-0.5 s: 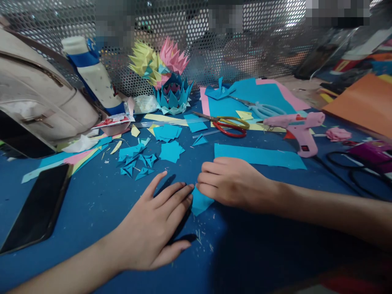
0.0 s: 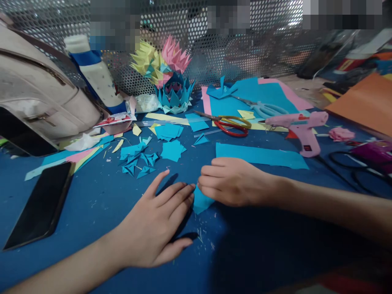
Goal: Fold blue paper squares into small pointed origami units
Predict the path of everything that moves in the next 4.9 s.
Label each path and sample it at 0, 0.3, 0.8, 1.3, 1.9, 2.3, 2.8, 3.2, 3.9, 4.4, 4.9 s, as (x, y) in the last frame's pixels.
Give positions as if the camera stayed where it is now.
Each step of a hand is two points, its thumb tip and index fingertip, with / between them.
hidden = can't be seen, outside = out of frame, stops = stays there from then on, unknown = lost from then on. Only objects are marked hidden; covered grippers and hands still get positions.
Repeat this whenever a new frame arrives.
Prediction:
left hand: (195, 243)/(195, 200) (194, 243)/(195, 202) (193, 240)/(196, 200) (193, 236)/(195, 199) (192, 239)/(195, 202) (194, 240)/(192, 202) (195, 252)/(193, 203) (196, 252)/(193, 205) (194, 249)/(196, 204) (192, 253)/(201, 205) (196, 260)/(210, 209)
right hand: (202, 184)/(209, 191) (203, 186)/(207, 190) (199, 178)/(203, 182) (203, 185)/(203, 183) (200, 183)/(200, 186) (198, 189)/(205, 192) (215, 197)/(221, 199) (212, 173)/(210, 178) (214, 211)/(211, 199) (214, 200)/(214, 203) (216, 205)/(215, 202)

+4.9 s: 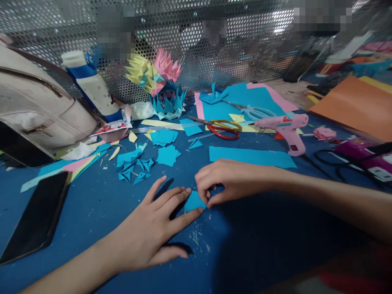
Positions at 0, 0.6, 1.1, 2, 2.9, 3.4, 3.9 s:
right hand: (209, 206)/(209, 204) (200, 200)/(204, 198) (204, 195)/(204, 197) (219, 214)/(210, 207) (207, 197)/(207, 199) (197, 201)/(200, 199) (210, 208)/(202, 204)

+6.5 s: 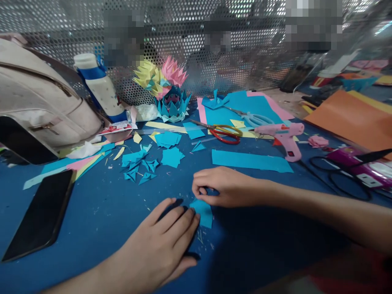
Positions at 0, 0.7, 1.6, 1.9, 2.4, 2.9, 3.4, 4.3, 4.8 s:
left hand: (201, 260)/(201, 219) (201, 254)/(200, 217) (201, 255)/(201, 217) (201, 253)/(201, 217) (201, 258)/(200, 216) (196, 252)/(201, 217) (197, 255)/(201, 216) (195, 250)/(201, 215) (195, 255)/(201, 214)
right hand: (202, 195)/(201, 199) (202, 201)/(195, 198) (198, 199)/(198, 198) (200, 195)/(201, 199) (202, 199)/(204, 199) (204, 200)/(196, 198) (204, 204)/(213, 203) (201, 204)/(209, 207) (209, 200)/(217, 205)

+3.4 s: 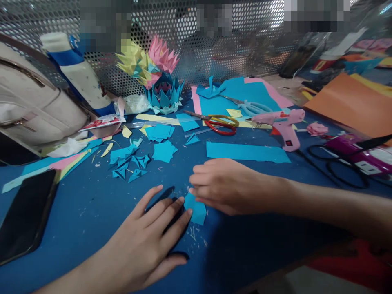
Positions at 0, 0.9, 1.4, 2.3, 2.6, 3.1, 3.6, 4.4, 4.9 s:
small folded blue paper square: (196, 208) (197, 213) (196, 210) (199, 199) stops
right hand: (197, 199)/(206, 198) (193, 200)/(202, 203) (202, 196)/(211, 200) (200, 187)/(193, 186) (197, 189)/(197, 192) (195, 187)/(193, 188) (196, 191)/(195, 188) (196, 189)/(199, 191) (199, 194)/(201, 194)

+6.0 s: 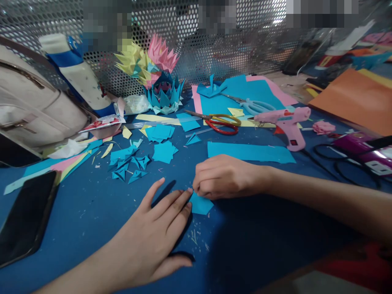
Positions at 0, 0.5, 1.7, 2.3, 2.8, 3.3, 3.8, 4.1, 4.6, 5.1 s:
small folded blue paper square: (201, 203) (201, 204) (198, 205) (197, 205) (198, 204) (200, 205) (200, 205) (198, 203) (198, 198) (196, 193)
left hand: (197, 265)/(194, 209) (199, 271)/(193, 211) (190, 255)/(194, 211) (193, 264)/(191, 214) (190, 258)/(192, 212) (181, 231)/(193, 208) (186, 244)/(194, 209) stops
right hand: (204, 198)/(203, 198) (205, 197)/(212, 201) (195, 193)/(202, 195) (201, 203)/(210, 204) unknown

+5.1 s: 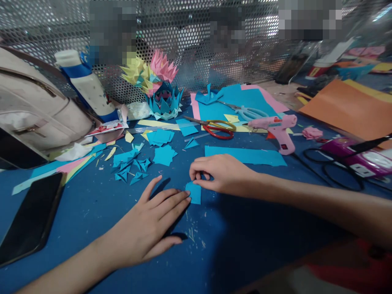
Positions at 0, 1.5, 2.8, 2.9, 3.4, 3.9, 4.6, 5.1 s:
left hand: (184, 241)/(193, 202) (192, 249)/(190, 194) (192, 252)/(190, 196) (191, 250)/(190, 195) (191, 249)/(190, 194) (190, 248)/(191, 195) (183, 218)/(190, 188) (193, 189)/(189, 186)
right hand: (198, 181)/(197, 182) (194, 183)/(197, 186) (195, 184)/(202, 184) (193, 185)/(197, 181) (192, 188)/(197, 188) (204, 194)/(213, 196) (199, 189)/(198, 191) (200, 188)/(197, 188)

